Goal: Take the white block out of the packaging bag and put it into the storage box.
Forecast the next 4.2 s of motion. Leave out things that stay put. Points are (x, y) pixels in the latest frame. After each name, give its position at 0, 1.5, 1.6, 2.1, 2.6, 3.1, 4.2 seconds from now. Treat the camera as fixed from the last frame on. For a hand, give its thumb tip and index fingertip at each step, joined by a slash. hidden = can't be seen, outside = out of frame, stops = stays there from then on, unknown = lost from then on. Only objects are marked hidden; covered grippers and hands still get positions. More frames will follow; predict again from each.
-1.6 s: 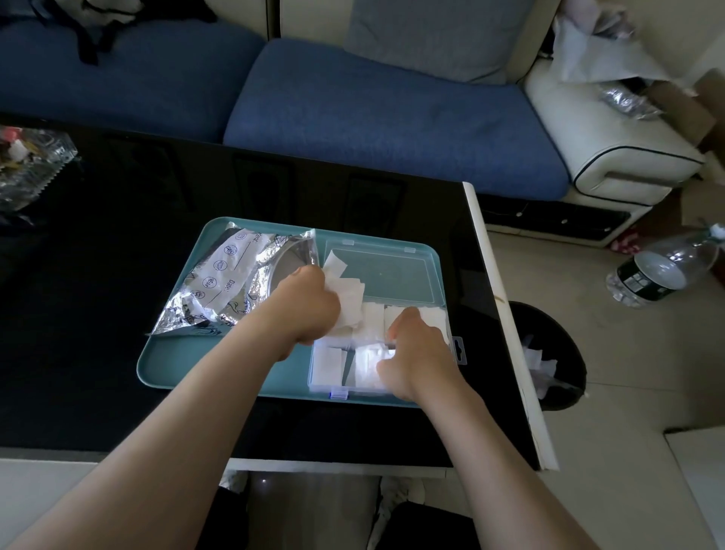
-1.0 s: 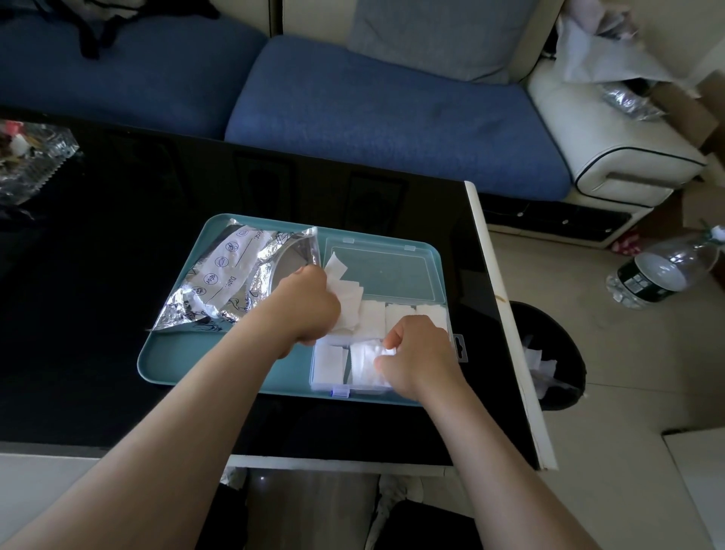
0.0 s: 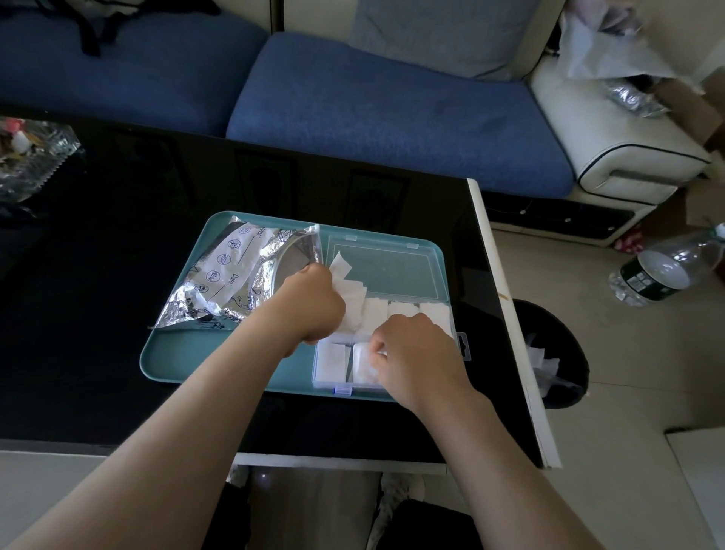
small stack of white pads: (348, 299) (370, 251) (371, 252) (367, 257) (382, 279) (382, 270) (385, 277)
left hand: (322, 294)/(322, 294) (360, 247)/(367, 248) (364, 248)/(368, 251) (348, 253)/(356, 254) (367, 275)/(381, 279) (353, 265)/(365, 265) (376, 269)/(391, 278)
right hand: (386, 347)/(381, 352) (385, 259)/(400, 238) (375, 265)/(389, 237) (390, 260)/(396, 249) (380, 291)/(396, 244) (406, 266)/(409, 252) (384, 275)/(400, 252)

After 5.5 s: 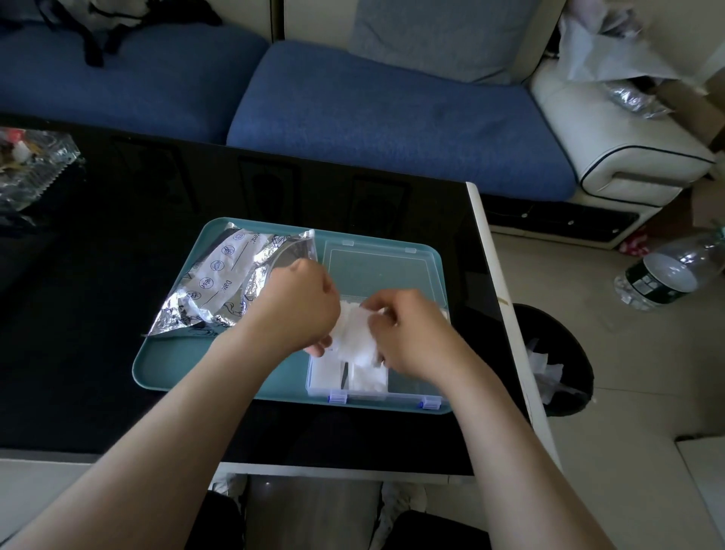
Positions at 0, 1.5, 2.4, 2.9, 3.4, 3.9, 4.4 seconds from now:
silver foil packaging bag: (230, 278) (224, 279) (254, 299) (262, 294) (259, 295) (256, 291) (262, 294)
small stack of white pads: (355, 335) (345, 351) hidden hidden hidden hidden (368, 372)
thick stack of white pads: hidden hidden (294, 299) (290, 281) stops
left hand: (313, 292)/(328, 303) (297, 260)/(296, 263) (280, 272)/(268, 255) (276, 294)/(274, 253) (280, 284)/(289, 244) (267, 272)/(257, 243) (258, 253)/(269, 237)
right hand: (377, 313)/(361, 307) (334, 345)/(327, 352) (320, 297)/(303, 288) (293, 300)/(298, 268) (285, 291)/(303, 259) (311, 274)/(294, 233) (323, 283)/(293, 248)

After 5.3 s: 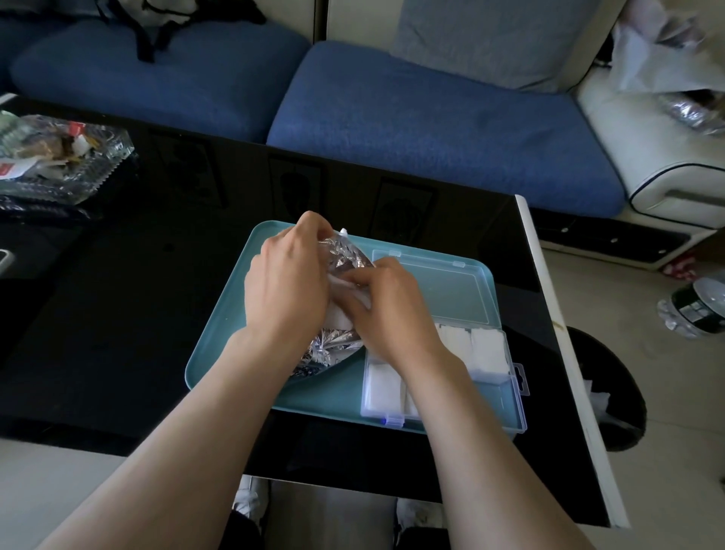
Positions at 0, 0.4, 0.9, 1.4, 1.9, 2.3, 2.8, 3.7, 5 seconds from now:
silver foil packaging bag: (325, 312) (318, 308) (313, 309) (304, 283) (309, 281) (302, 292) stops
thick stack of white pads: (344, 301) (354, 273) (379, 265) (396, 257) (409, 263) (437, 270) (436, 285) (439, 289) (443, 303)
left hand: (315, 251)/(327, 232) (315, 257)/(325, 219) (399, 325)/(362, 243) (358, 302)/(345, 266) (353, 258)/(360, 250) (448, 265)/(434, 265) (430, 280)/(443, 286) (417, 271)/(454, 286) (431, 278)/(451, 291)
right hand: (332, 286)/(333, 276) (366, 251)/(366, 252) (401, 243)/(397, 249) (422, 239)/(420, 240) (430, 246)/(426, 245) (461, 259)/(450, 260) (447, 294)/(461, 280) (447, 311)/(455, 291) (442, 321)/(454, 286)

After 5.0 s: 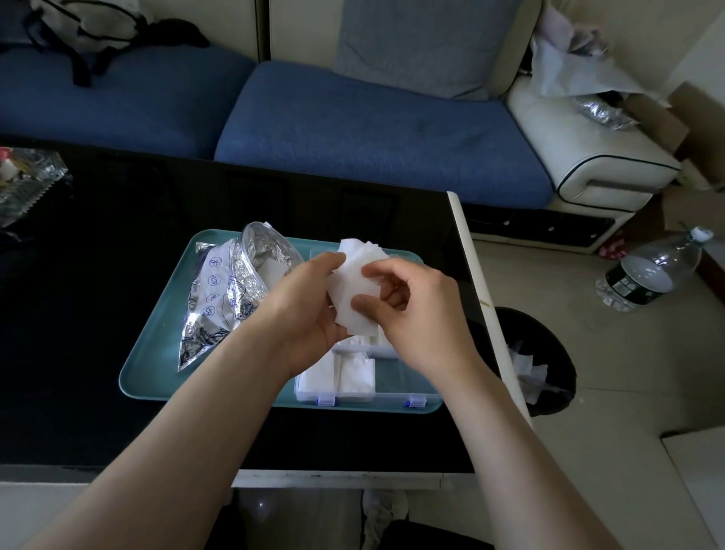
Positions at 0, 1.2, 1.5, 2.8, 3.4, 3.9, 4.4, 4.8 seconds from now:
thick stack of white pads: (357, 285) (356, 293) (357, 282) (365, 281) (364, 277) (368, 276) (374, 284) (371, 285)
left hand: (342, 263)/(364, 274) (351, 274)/(357, 286) (339, 269)/(353, 281) (359, 280)/(368, 284) (354, 272)/(359, 277) (352, 270)/(353, 271) (356, 309)/(382, 284) (355, 310)/(374, 286)
right hand: (356, 301)/(365, 268) (340, 310)/(352, 297) (368, 286)/(382, 274) (377, 278)/(388, 269) (385, 285)/(389, 265) (409, 278)/(396, 258) (378, 295)/(379, 257) (378, 293)/(376, 258)

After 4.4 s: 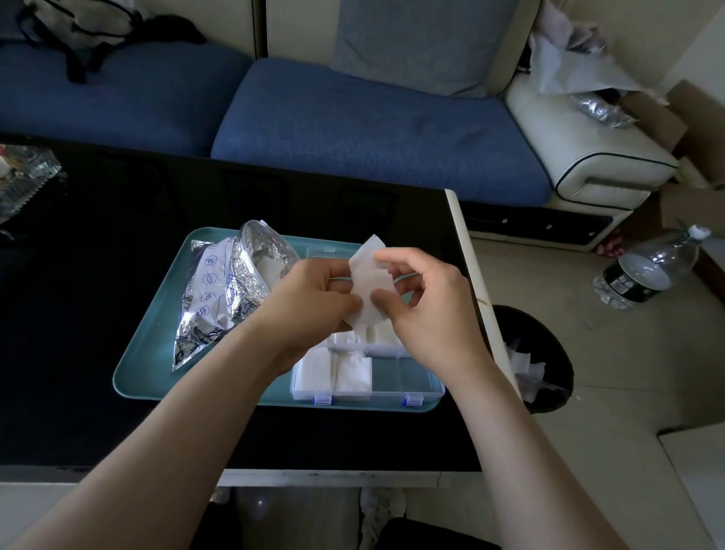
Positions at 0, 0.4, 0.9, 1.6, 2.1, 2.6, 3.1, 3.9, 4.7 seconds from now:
thick stack of white pads: (370, 282) (367, 283) (365, 282) (365, 282) (362, 296) (355, 306) (361, 293) (360, 274) (393, 248)
left hand: (352, 307)/(379, 282) (351, 308)/(370, 284) (351, 276)/(354, 280) (345, 282)/(362, 268) (346, 285)/(351, 303) (345, 288)/(355, 304) (347, 280)/(358, 296) (354, 266)/(360, 276) (346, 314)/(363, 294)
right hand: (374, 293)/(375, 255) (375, 291)/(372, 256) (389, 284)/(379, 267) (376, 286)/(368, 261) (369, 305)/(363, 268) (362, 312)/(357, 272) (370, 300)/(369, 258) (355, 278)/(383, 259) (410, 252)/(401, 244)

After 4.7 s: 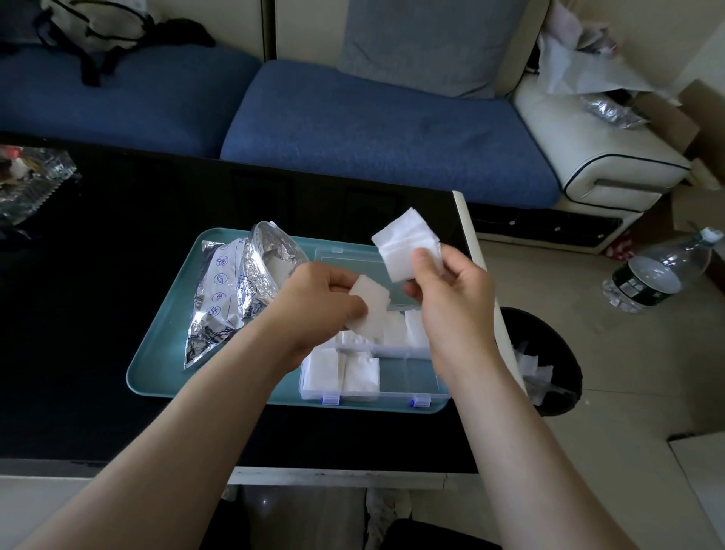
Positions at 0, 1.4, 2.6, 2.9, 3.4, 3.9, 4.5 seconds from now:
thick stack of white pads: (402, 249) (375, 306) (371, 286) (362, 282) (366, 293) (359, 301) (386, 348)
left hand: (355, 314)/(371, 295) (354, 281)/(368, 287) (356, 272)/(368, 276) (341, 270)/(346, 270) (358, 292)/(386, 283) (355, 310)/(380, 304) (336, 322)/(349, 324)
right hand: (419, 253)/(410, 245) (429, 270)/(407, 264) (394, 271)/(391, 250) (421, 265)/(420, 244) (379, 274)/(374, 258) (347, 334)/(354, 255) (398, 336)/(383, 322)

